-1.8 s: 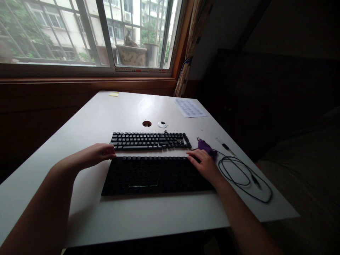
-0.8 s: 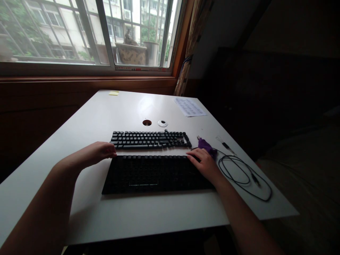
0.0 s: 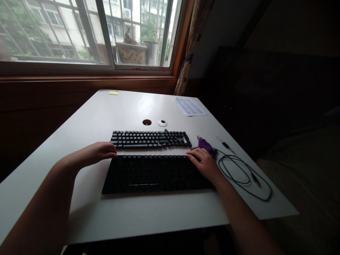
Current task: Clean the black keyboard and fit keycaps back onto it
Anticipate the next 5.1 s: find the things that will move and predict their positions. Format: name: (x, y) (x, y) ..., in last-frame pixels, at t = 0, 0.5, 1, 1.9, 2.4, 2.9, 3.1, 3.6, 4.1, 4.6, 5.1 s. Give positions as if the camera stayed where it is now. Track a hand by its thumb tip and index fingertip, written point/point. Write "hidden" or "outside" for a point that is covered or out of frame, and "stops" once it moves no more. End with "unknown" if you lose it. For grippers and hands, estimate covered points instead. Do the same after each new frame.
left hand: (118, 156)/(115, 157) (117, 156)/(115, 157) (117, 156)/(114, 157) (117, 156)/(113, 157) (117, 156)/(113, 157) (117, 156)/(113, 157) (118, 156)/(114, 157) (124, 152)/(115, 156) stops

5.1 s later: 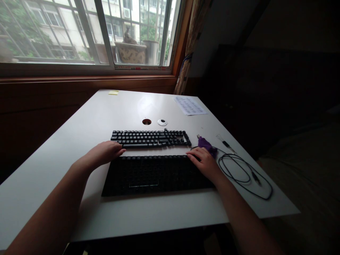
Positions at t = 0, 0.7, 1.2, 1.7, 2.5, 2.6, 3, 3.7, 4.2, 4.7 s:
left hand: (126, 152)/(116, 157) (125, 151)/(117, 156) (128, 152)/(120, 157) (130, 162)/(127, 158) stops

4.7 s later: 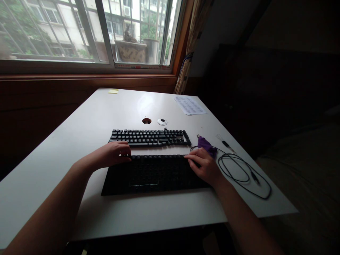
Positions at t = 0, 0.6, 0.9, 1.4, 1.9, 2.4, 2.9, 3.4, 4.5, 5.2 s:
black keycap: (166, 129) (166, 129) (166, 129) (166, 129) (166, 129) (166, 129) (166, 129) (166, 129) (169, 126) (187, 142)
right hand: (190, 160)/(184, 158) (190, 160)/(184, 158) (191, 159)/(184, 157) (191, 159)/(185, 158) (184, 141)/(179, 137) (170, 130)/(166, 128) (171, 131)/(166, 128) (170, 132)/(166, 128) (170, 126)/(169, 126) (190, 142)/(187, 142)

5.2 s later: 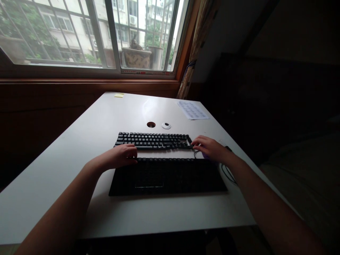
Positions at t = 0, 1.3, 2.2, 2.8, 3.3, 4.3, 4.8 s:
black keycap: (192, 146) (196, 158) (197, 160) (197, 160) (197, 160) (197, 160) hidden
right hand: (194, 146)/(191, 146) (197, 160)/(194, 160) (198, 159)/(195, 157) (198, 159)/(195, 156) (198, 159)/(195, 156) (200, 160)/(195, 157) (196, 167)/(190, 163)

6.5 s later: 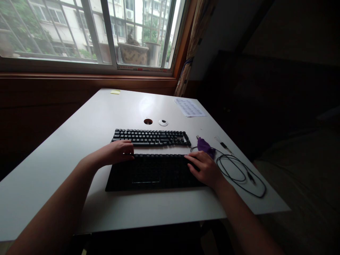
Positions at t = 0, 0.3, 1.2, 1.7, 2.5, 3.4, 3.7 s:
right hand: (190, 164)/(185, 156) (191, 164)/(185, 157) (191, 164)/(185, 156) (192, 163)/(185, 156) (194, 162)/(188, 156) (196, 159)/(188, 154) (196, 159)/(189, 154)

